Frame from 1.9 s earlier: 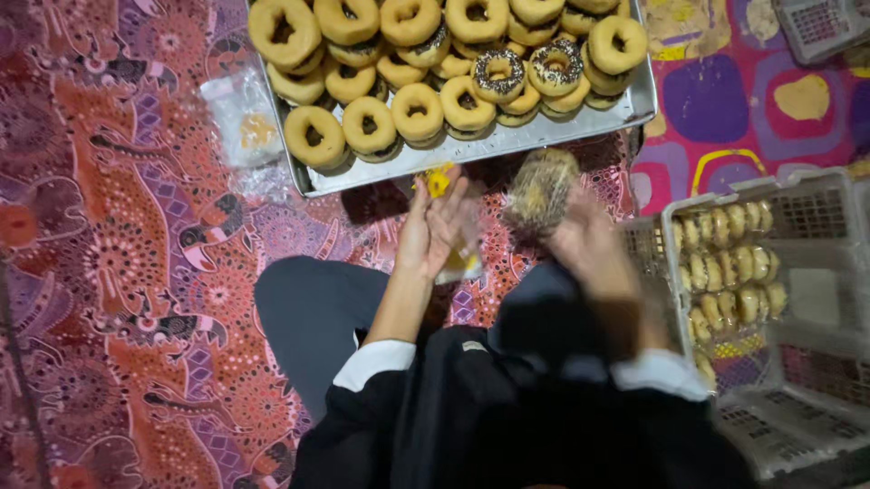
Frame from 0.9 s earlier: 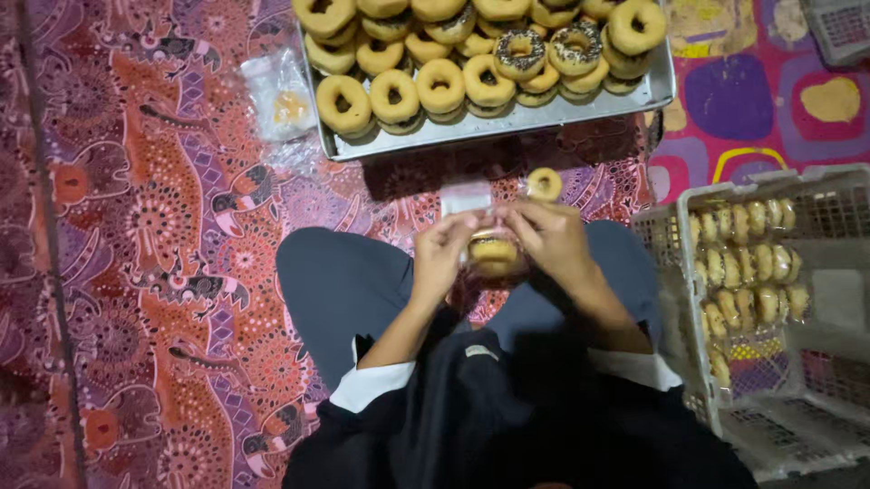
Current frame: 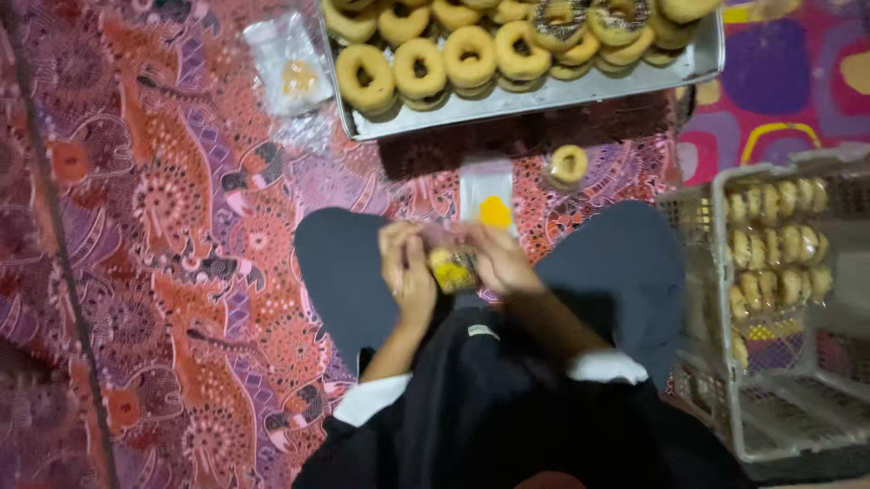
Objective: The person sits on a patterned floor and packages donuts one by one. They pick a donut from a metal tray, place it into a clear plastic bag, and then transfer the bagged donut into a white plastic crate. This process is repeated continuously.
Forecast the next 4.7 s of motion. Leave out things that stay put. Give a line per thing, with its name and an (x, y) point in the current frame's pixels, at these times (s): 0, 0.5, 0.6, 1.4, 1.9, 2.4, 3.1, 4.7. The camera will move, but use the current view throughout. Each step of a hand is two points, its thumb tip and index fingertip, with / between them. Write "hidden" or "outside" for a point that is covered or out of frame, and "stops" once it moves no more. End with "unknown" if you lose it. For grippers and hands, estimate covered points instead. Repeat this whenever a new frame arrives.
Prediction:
chocolate sprinkle donut: (451, 268) (438, 240) (521, 197) (845, 335) hidden hidden hidden hidden
golden ring donut: outside outside outside outside outside outside outside (517, 265)
stacked bagged donuts: (567, 166) (567, 166) (567, 166) (811, 345) (759, 328) hidden hidden hidden
clear bag with yellow logo: (451, 265) (436, 243) (517, 200) (829, 335) hidden hidden hidden hidden
clear bag with yellow logo: hidden hidden hidden hidden hidden hidden (498, 154) (515, 257)
left hand: (413, 240)/(417, 235) (416, 257)/(414, 247) (493, 208)/(489, 198) (415, 181)/(408, 187) (417, 220)/(412, 213) (474, 195)/(453, 167) (473, 174)/(445, 162) (506, 229)/(521, 226)
right hand: (474, 238)/(457, 234) (450, 251)/(451, 247) (519, 205)/(526, 197) outside/(840, 327) (813, 302)/(790, 290) (506, 158)/(509, 146) (499, 196)/(494, 168) (535, 244)/(531, 225)

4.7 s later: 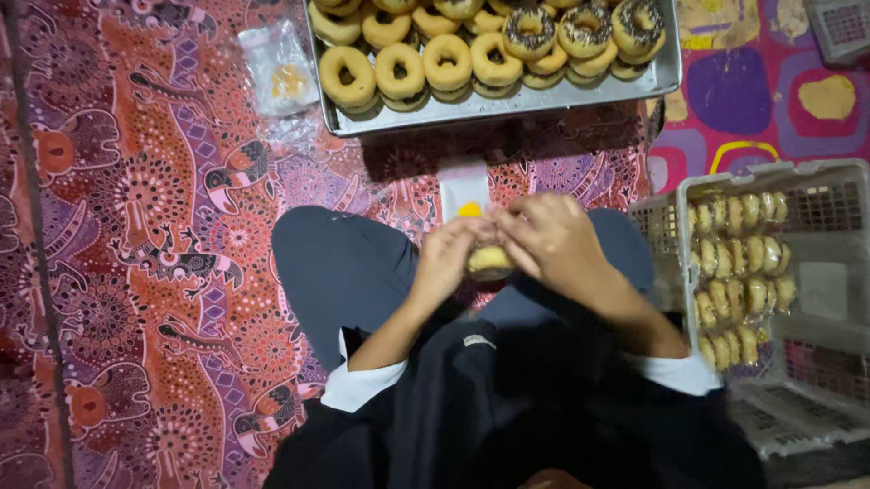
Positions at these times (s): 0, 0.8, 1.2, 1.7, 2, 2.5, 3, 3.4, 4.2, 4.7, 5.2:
golden ring donut: (489, 261) (377, 225) (434, 241) (535, 178) stops
chocolate sprinkle donut: (639, 24) (639, 24) (639, 24) (639, 24) (639, 24) (662, 57) (523, 198) (502, 236) (466, 314) (418, 274) (371, 258)
clear bag with yellow logo: (488, 254) (379, 228) (432, 243) (535, 178) stops
clear bag with yellow logo: hidden hidden hidden hidden (472, 163) (497, 141) (498, 170) (499, 231) (465, 312) (413, 269) (370, 257)
left hand: (479, 228)/(494, 225) (357, 264)/(358, 262) (409, 275)/(393, 251) (461, 245)/(448, 191) (442, 196)/(428, 188) (471, 138)/(499, 131) (505, 175)/(502, 159) (488, 211)/(491, 197) (415, 269)/(457, 243) (384, 250)/(388, 241) (362, 286)/(361, 279)
right hand: (507, 241)/(503, 222) (408, 241)/(406, 236) (442, 243)/(438, 229) (456, 211)/(457, 205) (484, 224)/(476, 190) (626, 89)/(738, 27) (530, 215)/(597, 155) (518, 206)/(513, 196) (466, 304)/(464, 284) (431, 221)/(416, 227) (404, 263)/(405, 246)

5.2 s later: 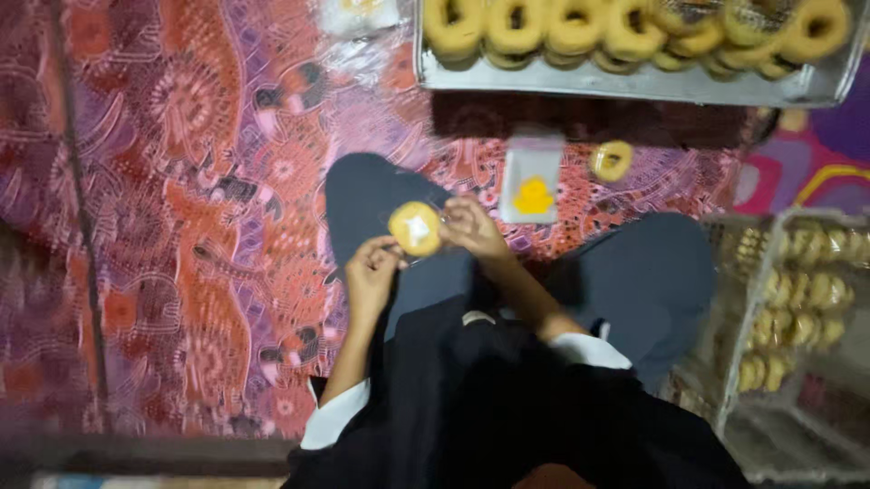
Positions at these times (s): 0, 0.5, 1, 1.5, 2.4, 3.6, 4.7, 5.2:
golden ring donut: (612, 160) hidden hidden hidden hidden hidden (853, 374) (804, 345)
chocolate sprinkle donut: (416, 228) (624, 157) (624, 157) (624, 157) (624, 157) (624, 157) outside (844, 347)
chocolate sprinkle donut: (754, 16) (754, 16) (754, 16) (672, 159) (538, 206) (408, 202) outside (856, 346)
clear bag with yellow logo: (612, 160) hidden hidden hidden hidden hidden (857, 375) hidden
clear bag with yellow logo: (416, 228) (624, 157) (624, 157) (624, 157) (624, 157) (624, 157) outside hidden
clear bag with yellow logo: hidden hidden (532, 152) (526, 147) (537, 206) (408, 204) outside hidden
left hand: (397, 250)/(397, 241) (508, 211)/(506, 151) (507, 156)/(495, 140) (513, 129)/(546, 128) (512, 177)/(499, 154) (381, 239)/(377, 239) (702, 285)/(713, 245) (597, 231)/(599, 201)
right hand: (444, 232)/(449, 213) (526, 170)/(525, 155) (540, 215)/(544, 178) (660, 183)/(814, 116) (557, 202)/(553, 186) (440, 231)/(441, 222) (856, 359)/outside (791, 337)/(856, 342)

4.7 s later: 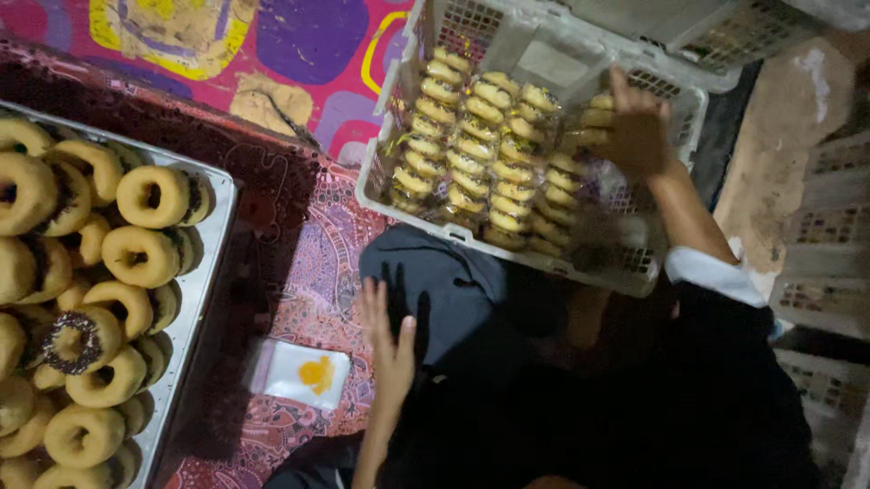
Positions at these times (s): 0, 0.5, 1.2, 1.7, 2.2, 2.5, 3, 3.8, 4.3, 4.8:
golden ring donut: (590, 139) (564, 137) (569, 147) (574, 145) (569, 148) (577, 150) (577, 150) hidden hidden hidden
chocolate sprinkle donut: (597, 120) (568, 119) (571, 131) (579, 128) (573, 129) (582, 136) (582, 136) hidden hidden hidden
chocolate sprinkle donut: (604, 103) (572, 105) (572, 119) (584, 112) (575, 111) (586, 121) (586, 121) hidden hidden hidden
stack of plastic bags: (300, 372) (300, 372) (300, 372) (300, 372) (300, 372) (300, 372) (300, 372) (274, 378) (271, 420) (271, 420)
left hand: (412, 314)/(381, 280) (339, 372)/(314, 353) (326, 400)/(307, 383) (324, 415)/(310, 400) (334, 404)/(321, 388) (329, 427)/(314, 412) (312, 459)/(301, 443) (260, 381)/(242, 373) (304, 386)/(244, 379) (164, 488)/(175, 454)
right hand: (575, 130)/(604, 76) (553, 144)/(578, 85) (559, 143)/(575, 124) (595, 111)/(596, 112) (594, 103)/(583, 109) (606, 148)/(590, 151) (612, 166)/(589, 168) (269, 336)/(267, 324) (266, 379)/(269, 364) (165, 440)/(149, 404)

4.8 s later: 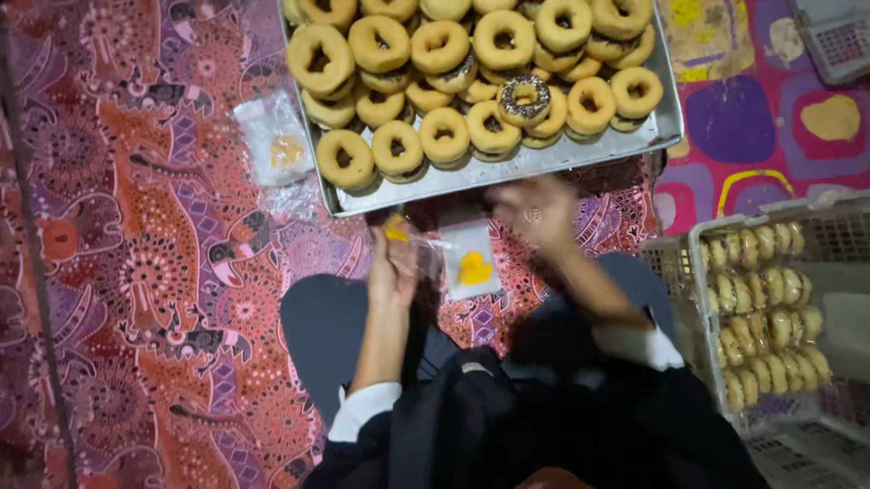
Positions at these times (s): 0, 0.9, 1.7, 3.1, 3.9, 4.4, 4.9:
chocolate sprinkle donut: (523, 99) (419, 244) (494, 323) (531, 231) stops
large sprinkle donut: (319, 58) (319, 58) (319, 58) (319, 58) (334, 81) (472, 286) (463, 281)
clear bag with yellow logo: (402, 239) (414, 246) (490, 325) (531, 231) stops
clear bag with yellow logo: hidden hidden hidden hidden (332, 249) (409, 238) (445, 258)
left hand: (381, 227)/(403, 219) (417, 250)/(411, 235) (489, 373)/(495, 351) (467, 291)/(446, 239) (323, 245)/(342, 230) (382, 240)/(413, 220) (456, 238)/(463, 227)
right hand: (494, 207)/(502, 181) (437, 287)/(475, 245) (516, 316)/(495, 310) (461, 259)/(458, 248) (377, 87)/(373, 76) (504, 269)/(475, 256) (485, 284)/(502, 230)

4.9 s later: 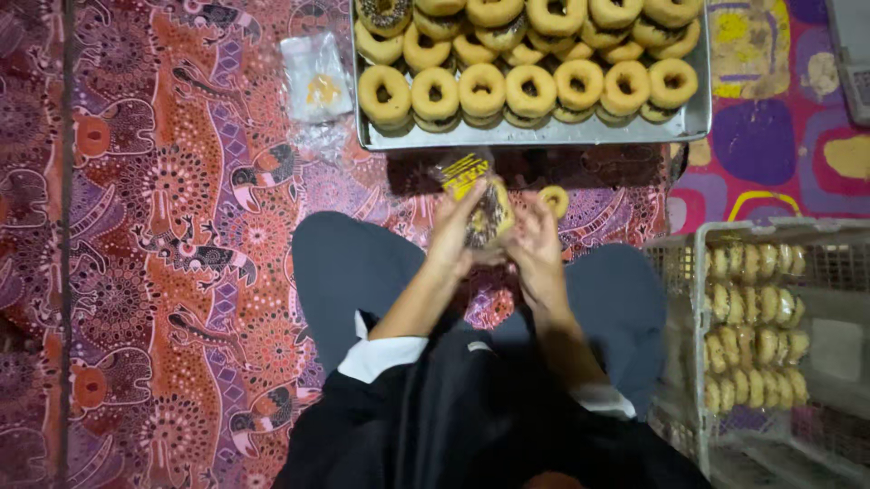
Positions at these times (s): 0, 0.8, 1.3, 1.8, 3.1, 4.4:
large sprinkle donut: (487, 217) (500, 295) (450, 274) (477, 238) (550, 186) hidden
golden ring donut: hidden hidden hidden hidden (485, 19) (531, 325)
clear bag with yellow logo: (472, 194) (499, 291) (450, 275) (477, 239) (550, 186) hidden
clear bag with yellow logo: hidden hidden hidden hidden (401, 174) (524, 324)
left hand: (482, 182)/(489, 175) (494, 277)/(504, 272) (413, 248)/(417, 252) (435, 281)/(421, 255) (373, 171)/(401, 161) (514, 294)/(535, 293)
right hand: (503, 229)/(528, 183) (580, 234)/(588, 215) (466, 243)/(456, 250) (488, 234)/(490, 219) (493, 64)/(499, 51) (593, 250)/(592, 224)

